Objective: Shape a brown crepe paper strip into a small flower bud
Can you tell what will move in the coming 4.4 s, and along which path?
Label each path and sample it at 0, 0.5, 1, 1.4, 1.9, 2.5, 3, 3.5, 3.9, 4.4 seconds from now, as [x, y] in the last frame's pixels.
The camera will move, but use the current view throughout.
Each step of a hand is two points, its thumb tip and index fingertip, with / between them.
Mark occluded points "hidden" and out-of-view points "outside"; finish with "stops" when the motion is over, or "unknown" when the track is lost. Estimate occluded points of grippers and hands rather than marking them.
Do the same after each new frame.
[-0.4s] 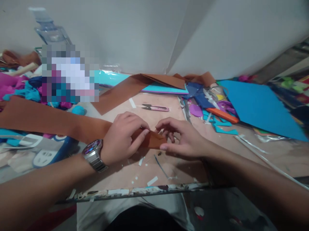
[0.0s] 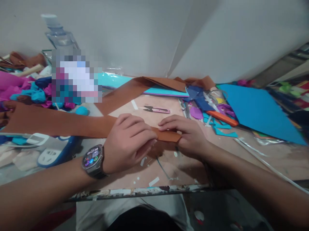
brown crepe paper strip: [89, 126] [84, 127] [81, 129] stops
left hand: [152, 140]/[154, 140] [149, 130]/[150, 129] [146, 130]/[147, 133] [147, 133]/[148, 134] [150, 136]/[151, 137] [151, 135]/[153, 136] [151, 134]/[153, 136] [151, 133]/[152, 135] stops
right hand: [165, 133]/[160, 132] [158, 141]/[152, 130] [154, 136]/[151, 123] [155, 134]/[152, 134] [155, 138]/[152, 137] [155, 137]/[152, 137] [155, 135]/[153, 135] stops

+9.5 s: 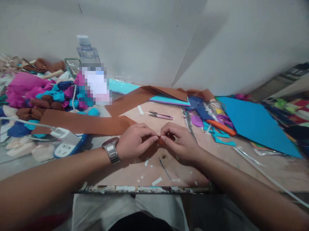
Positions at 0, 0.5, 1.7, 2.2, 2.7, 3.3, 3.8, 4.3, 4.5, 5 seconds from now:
left hand: [158, 138]/[160, 140] [157, 137]/[159, 138] [154, 129]/[153, 135] [156, 134]/[156, 137] [158, 139]/[159, 138] [157, 139]/[158, 142] [156, 138]/[158, 136] [156, 137]/[156, 136] [156, 139]/[157, 137] [160, 140]/[158, 136]
right hand: [162, 137]/[162, 140] [163, 136]/[164, 138] [166, 130]/[166, 132] [163, 133]/[163, 136] [161, 136]/[162, 138] [161, 137]/[159, 136] stops

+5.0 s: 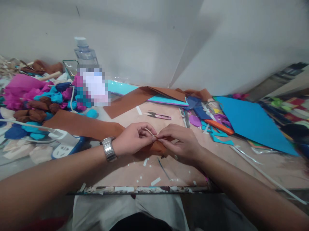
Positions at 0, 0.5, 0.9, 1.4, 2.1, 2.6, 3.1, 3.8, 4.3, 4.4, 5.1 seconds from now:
brown crepe paper strip: [98, 130] [98, 130] [97, 129] [97, 130] [97, 130] [98, 130] [106, 130] [113, 135] [113, 135] [111, 134] [105, 133]
left hand: [158, 140]/[156, 136] [158, 139]/[156, 141] [158, 140]/[155, 142] [156, 139]/[156, 141] [160, 138]/[156, 143] [155, 131]/[154, 135] [159, 142]/[162, 141] [168, 169]/[172, 169] [168, 171]/[172, 171] [164, 151]/[165, 154] [156, 129]/[154, 133]
right hand: [161, 139]/[157, 138] [162, 139]/[159, 139] [161, 139]/[157, 139] [161, 138]/[158, 139] [164, 140]/[158, 140] [157, 142]/[158, 131] [159, 149]/[160, 136] [155, 146]/[154, 148] [158, 136]/[156, 137] [160, 132]/[156, 133] [156, 151]/[151, 137]

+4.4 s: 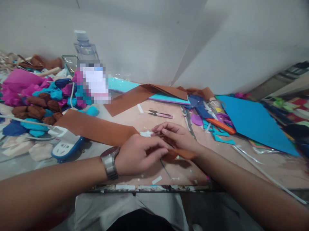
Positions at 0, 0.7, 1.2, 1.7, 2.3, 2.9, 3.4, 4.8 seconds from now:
brown crepe paper strip: [112, 132] [106, 130] [108, 130] [109, 132] [103, 130] stops
left hand: [166, 150]/[167, 153] [158, 128]/[156, 132] [160, 133]/[161, 134] [164, 153]/[166, 153] [161, 142]/[159, 147] [161, 143]/[157, 147] [160, 142]/[159, 147] [159, 138]/[158, 141]
right hand: [162, 130]/[158, 132] [158, 149]/[153, 135] [157, 145]/[156, 141] [158, 133]/[155, 134] [162, 146]/[161, 143] [163, 143]/[160, 141] [164, 143]/[160, 143] [164, 138]/[162, 139]

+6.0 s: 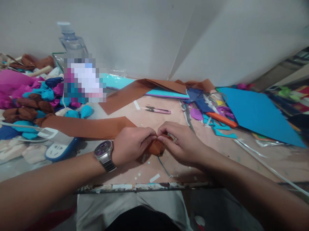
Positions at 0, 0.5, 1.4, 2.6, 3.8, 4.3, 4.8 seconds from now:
left hand: [154, 137]/[154, 139] [152, 141]/[153, 139] [154, 138]/[153, 139] [157, 138]/[156, 140] [156, 138]/[154, 142] [156, 139]/[154, 143] [155, 142]/[153, 146]
right hand: [160, 138]/[158, 138] [160, 138]/[158, 140] [159, 138]/[158, 140] [156, 136]/[157, 142] [161, 137]/[160, 146] [163, 136]/[160, 144] [159, 143]/[156, 136]

